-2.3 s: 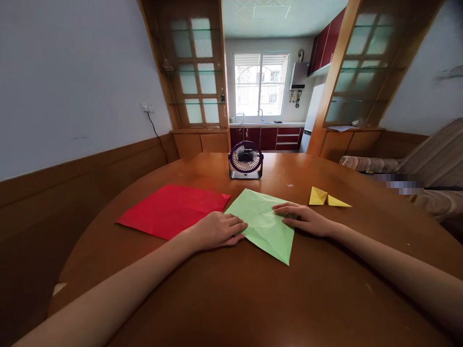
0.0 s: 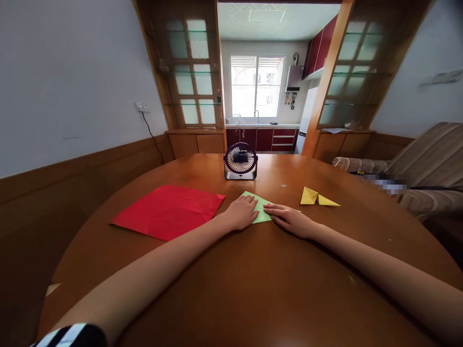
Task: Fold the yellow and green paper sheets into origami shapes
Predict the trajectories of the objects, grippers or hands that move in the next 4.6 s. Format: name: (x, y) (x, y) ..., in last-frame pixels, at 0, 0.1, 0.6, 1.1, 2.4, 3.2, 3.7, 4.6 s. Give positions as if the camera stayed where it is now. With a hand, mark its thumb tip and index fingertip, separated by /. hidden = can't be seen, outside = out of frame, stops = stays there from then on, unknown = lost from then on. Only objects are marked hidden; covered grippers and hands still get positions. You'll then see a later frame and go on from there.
left hand: (258, 212)/(257, 203) (260, 210)/(258, 200) (261, 209)/(259, 199) (258, 210)/(257, 198) (257, 209)/(254, 198) (262, 212)/(257, 201) (249, 219)/(240, 204) (256, 238)/(256, 218)
right hand: (272, 218)/(259, 212) (272, 218)/(259, 211) (266, 226)/(260, 203) (265, 234)/(258, 210) (281, 230)/(276, 208) (280, 230)/(275, 207) unknown

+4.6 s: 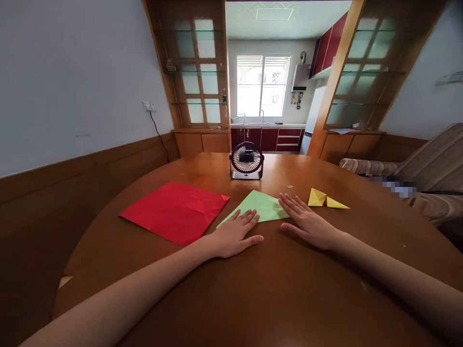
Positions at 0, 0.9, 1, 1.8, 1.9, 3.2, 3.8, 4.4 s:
green paper sheet: (261, 207) (260, 209) (260, 209) (260, 210) (260, 210) (254, 215) (255, 209) (244, 217)
left hand: (263, 239)/(262, 218) (235, 231)/(227, 232) (231, 225)/(220, 232) (219, 209)/(220, 210) (215, 209)/(214, 209) (252, 224)/(255, 209) (243, 215)/(246, 199) (221, 204)/(231, 199)
right hand: (282, 228)/(277, 200) (274, 234)/(266, 210) unknown

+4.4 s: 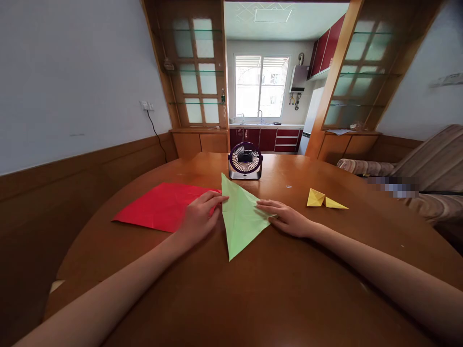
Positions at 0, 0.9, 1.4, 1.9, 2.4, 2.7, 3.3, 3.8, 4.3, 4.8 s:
green paper sheet: (243, 218) (254, 220) (253, 207) (252, 205) (252, 204) (253, 205) (253, 206) stops
left hand: (220, 205)/(230, 200) (220, 221)/(227, 223) (222, 215)/(221, 220) (220, 211)/(220, 207) (241, 213)/(243, 201) (250, 209)/(250, 197) (256, 212)/(251, 199) (256, 212)/(250, 199) (258, 213)/(259, 203) (258, 214)/(259, 205)
right hand: (269, 218)/(255, 209) (293, 230)/(278, 219) (290, 216)/(285, 220) (287, 211)/(282, 206) (269, 214)/(260, 204) (257, 210)/(250, 199) (256, 214)/(254, 202) (276, 217)/(271, 203) (271, 229)/(260, 215) (281, 222)/(277, 224)

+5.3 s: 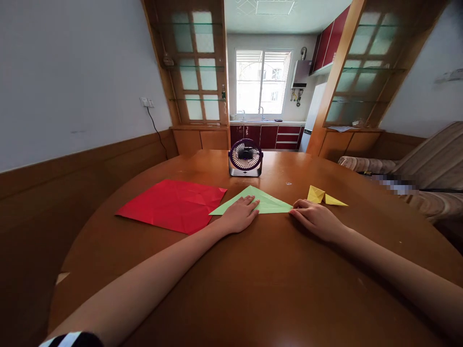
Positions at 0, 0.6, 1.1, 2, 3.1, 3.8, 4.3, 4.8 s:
green paper sheet: (256, 201) (255, 200) (255, 200) (254, 202) (253, 202) (251, 196) (254, 200) (260, 219)
left hand: (258, 210)/(259, 201) (262, 212)/(265, 203) (271, 226)/(273, 213) (227, 214)/(222, 222) (210, 203)/(212, 198) (223, 204)/(226, 205) (229, 214)/(236, 212) (236, 229)/(243, 228)
right hand: (293, 211)/(292, 220) (309, 201)/(299, 206) (290, 221)/(279, 214) (292, 221)/(281, 214) (290, 210)/(283, 201) (272, 199)/(269, 188) (279, 195)/(274, 197) (290, 204)/(281, 211)

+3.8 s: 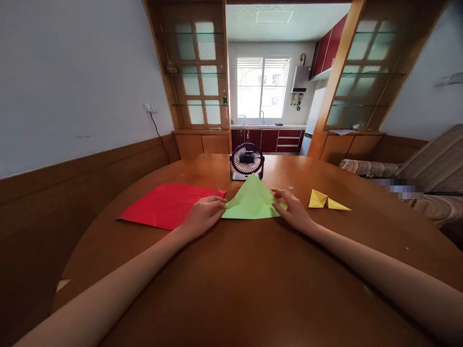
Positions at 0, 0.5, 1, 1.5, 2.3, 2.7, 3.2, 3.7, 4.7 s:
green paper sheet: (252, 200) (256, 204) (262, 224) (258, 218) (259, 218) (258, 218) (259, 218) (259, 217) (259, 212)
left hand: (225, 209)/(228, 210) (230, 219)/(238, 217) (238, 235)/(245, 234) (247, 232)/(252, 226) (257, 212)/(257, 201) (254, 209)/(244, 196) (254, 217)/(254, 209) (253, 251)/(258, 221) (249, 231)/(249, 237)
right hand: (274, 203)/(271, 192) (281, 199)/(276, 201) (292, 208)/(283, 215) (260, 227)/(257, 208) (260, 218)/(257, 203) unknown

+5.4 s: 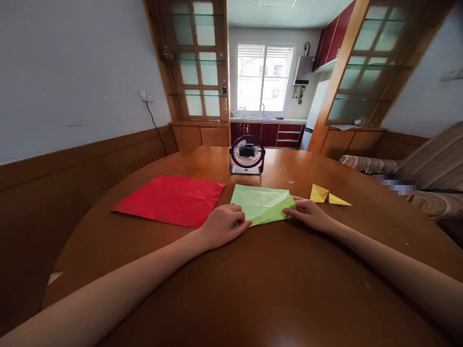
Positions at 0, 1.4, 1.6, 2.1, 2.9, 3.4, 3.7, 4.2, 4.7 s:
left hand: (251, 222)/(241, 229) (246, 229)/(231, 227) (243, 230)/(232, 226) (233, 233)/(232, 225) (250, 222)/(251, 222) (249, 233)/(256, 231) (249, 232)/(246, 239) (256, 240)/(263, 226) (265, 245)/(270, 223)
right hand: (285, 211)/(284, 218) (282, 210)/(298, 215) (282, 210)/(297, 215) (282, 209)/(297, 215) (282, 209)/(295, 216) (283, 208)/(294, 215) (283, 207)/(294, 216) (283, 208)/(294, 215) (282, 205)/(291, 213)

